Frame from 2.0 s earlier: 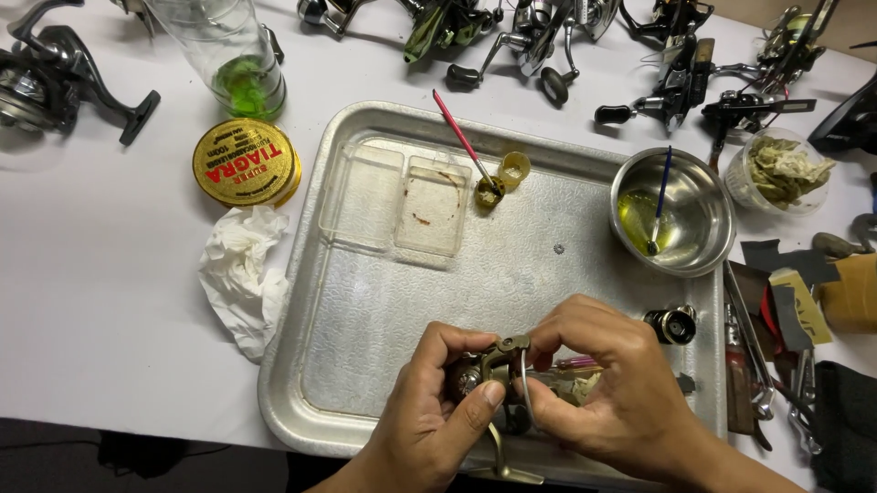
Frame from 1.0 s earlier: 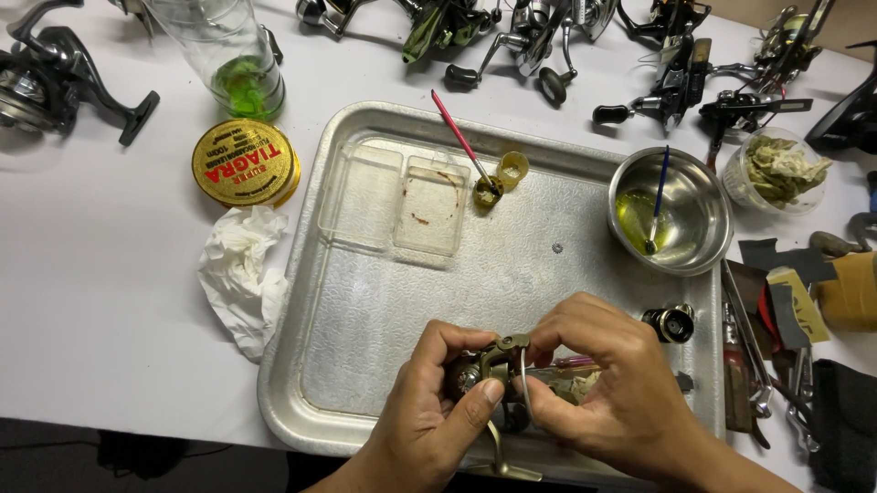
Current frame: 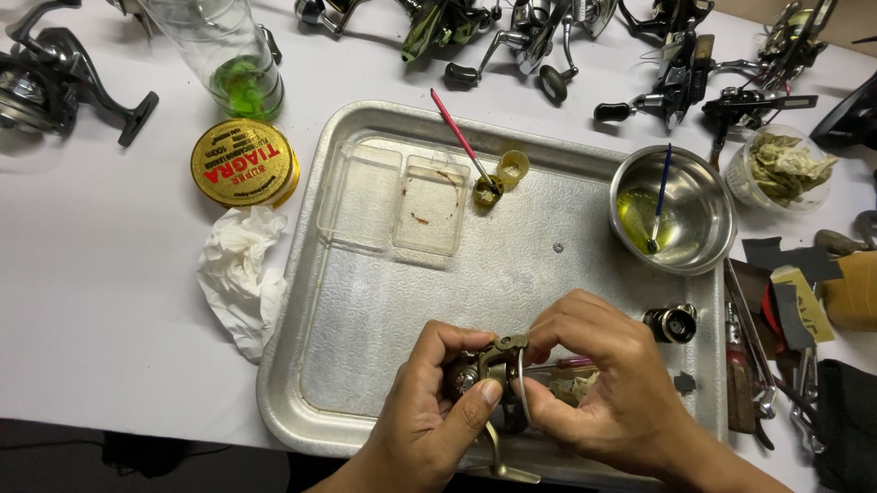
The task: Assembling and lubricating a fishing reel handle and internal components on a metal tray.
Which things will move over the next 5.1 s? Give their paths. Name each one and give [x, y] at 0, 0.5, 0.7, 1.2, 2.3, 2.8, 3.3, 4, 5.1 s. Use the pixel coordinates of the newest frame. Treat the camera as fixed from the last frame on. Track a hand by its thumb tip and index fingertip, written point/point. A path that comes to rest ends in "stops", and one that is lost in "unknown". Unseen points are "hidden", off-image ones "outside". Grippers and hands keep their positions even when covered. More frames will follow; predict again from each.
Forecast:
bronze spinning fishing reel: [488, 374] [490, 375] [490, 375] [490, 375] [490, 376] [492, 377] [490, 378] [471, 370] [461, 360]
crumpled yellowish rag: [578, 389] [578, 389] [578, 389] [578, 389] [578, 389] [578, 389] [578, 389] [578, 389] [596, 402]
left hand: [492, 387]/[490, 347] [494, 389]/[490, 348] [494, 389]/[490, 348] [493, 388]/[489, 348] [495, 390]/[492, 350] [497, 389]/[493, 349] [492, 390]/[490, 350] [460, 371]/[458, 332] [445, 363]/[438, 321]
right hand: [517, 378]/[524, 364] [521, 380]/[524, 369] [518, 379]/[526, 363] [520, 386]/[524, 366] [525, 391]/[523, 364] [537, 382]/[530, 362] [527, 402]/[524, 369] [608, 416]/[596, 394] [598, 418]/[621, 426]

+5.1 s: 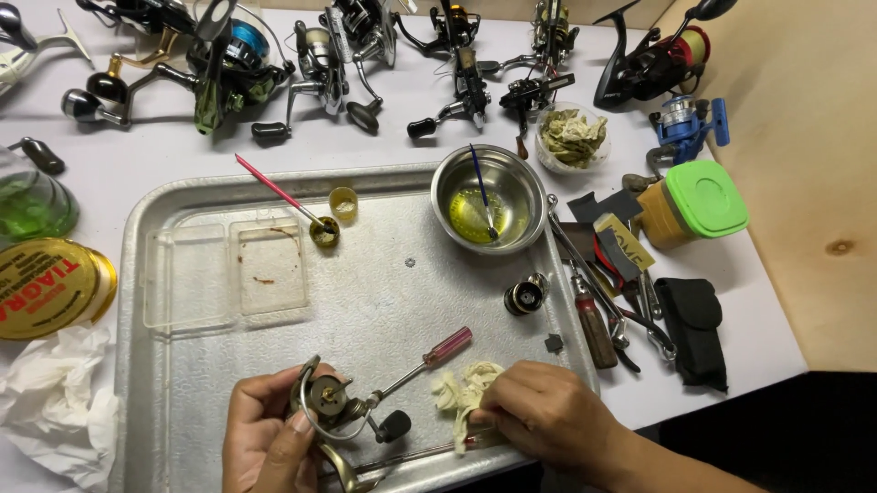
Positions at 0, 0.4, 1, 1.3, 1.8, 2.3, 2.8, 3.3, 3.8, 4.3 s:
bronze spinning fishing reel: [329, 408] [331, 406] [323, 414] [325, 440] [329, 456] [320, 464] [345, 484] [339, 479] [342, 477] [338, 456]
small brass nut: [327, 394] [328, 396] [320, 402] [324, 427] hidden hidden hidden hidden hidden [341, 445]
chrome offset ring wrench: [603, 281] [573, 256] [657, 258] [556, 360] [455, 413] [454, 426] [455, 426] [451, 425] [451, 427] [462, 408]
crumpled yellowish rag: [469, 397] [454, 439] stops
left hand: [307, 419]/[299, 378] [307, 418]/[304, 375] [295, 420]/[302, 374] [287, 446]/[315, 394] [297, 465]/[323, 408] [285, 475]/[314, 416] [319, 463]/[364, 424] [309, 465]/[351, 424] [314, 466]/[351, 424] [307, 445]/[334, 405]
right hand: [469, 413]/[494, 411] [586, 250]/[589, 237] [665, 219]/[658, 223] [578, 374]/[555, 356] [458, 416]/[443, 413] [448, 431]/[434, 430] [449, 427]/[439, 423] [447, 427]/[434, 421] [444, 436]/[433, 423] [463, 414]/[449, 406]

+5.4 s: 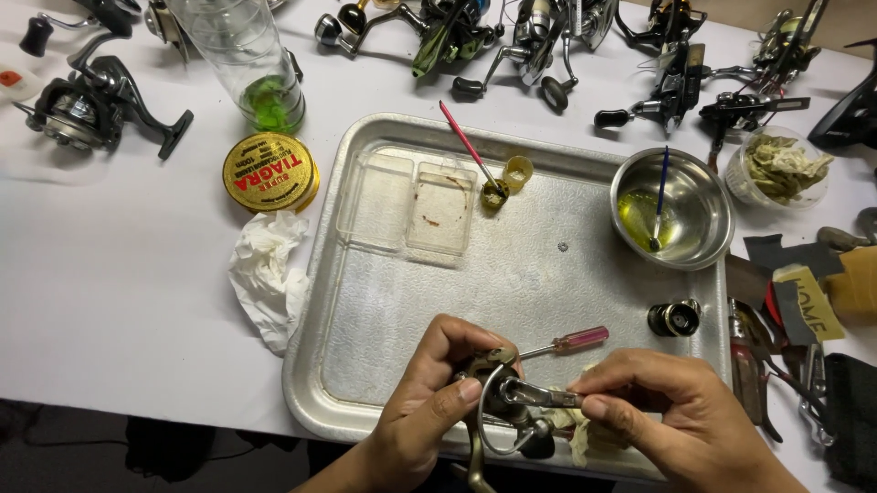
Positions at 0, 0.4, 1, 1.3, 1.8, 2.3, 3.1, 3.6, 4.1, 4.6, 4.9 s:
bronze spinning fishing reel: [495, 390] [498, 419] [488, 392] [487, 389] [484, 401] [491, 415] [495, 426] [503, 426] [486, 367] [483, 354] [489, 378]
chrome offset ring wrench: [586, 401] [588, 396] [577, 399] [571, 406] [573, 404] [577, 396] [582, 395] [584, 392] [790, 325] [820, 353] [771, 403]
left hand: [474, 385]/[497, 350] [491, 385]/[516, 378] [469, 361]/[501, 346] [465, 362]/[494, 343] [473, 364]/[499, 362] [482, 374]/[514, 375] [494, 389]/[525, 391] [503, 389]/[530, 393] [469, 340]/[503, 325] [464, 329]/[485, 307] [471, 339]/[503, 334]
right hand: [589, 407]/[569, 397] [588, 404]/[580, 388] [575, 403]/[564, 394] [568, 411]/[556, 402] [572, 411]/[562, 399] [578, 403]/[569, 392] [595, 400]/[578, 392] [588, 391]/[578, 389] [810, 352]/[800, 319] [830, 371]/[832, 352] [793, 422]/[776, 395]

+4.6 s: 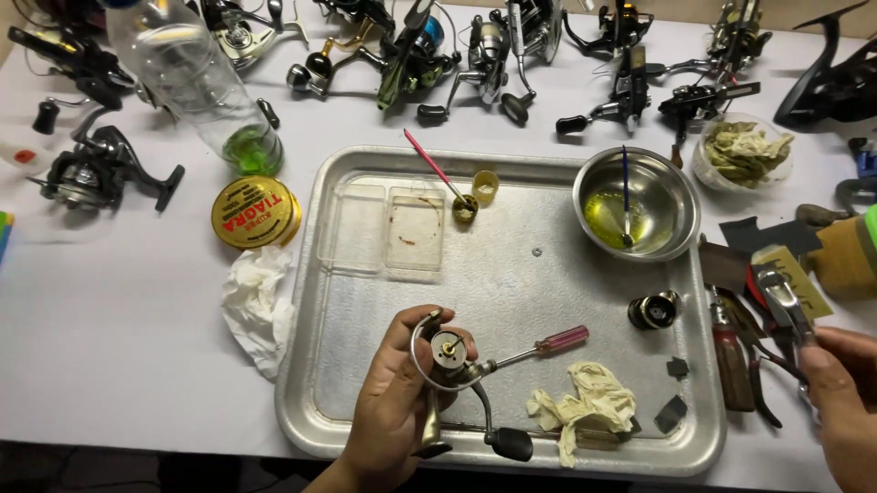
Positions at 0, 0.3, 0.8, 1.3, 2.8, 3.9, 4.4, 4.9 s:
bronze spinning fishing reel: [447, 363] [450, 385] [462, 411] [467, 413] [493, 428] [428, 344] [451, 345] [447, 338]
small brass nut: [448, 349] [451, 374] [465, 404] hidden hidden [428, 327] hidden hidden
chrome offset ring wrench: [803, 333] [759, 388] [559, 431] [537, 424] [572, 432] [763, 279] [769, 313] [769, 313]
left hand: [424, 340]/[449, 318] [428, 349]/[463, 342] [442, 376]/[479, 366] [440, 378]/[473, 361] [475, 391]/[505, 383] [402, 307]/[429, 303] [434, 331]/[440, 304] [434, 366]/[447, 346]
right hand: [813, 350]/[815, 330] [782, 405]/[764, 379] [571, 438]/[555, 429] [544, 428]/[526, 422] [570, 437]/[552, 434] [776, 286]/[780, 266] [502, 428]/[492, 401] [484, 414]/[477, 405]

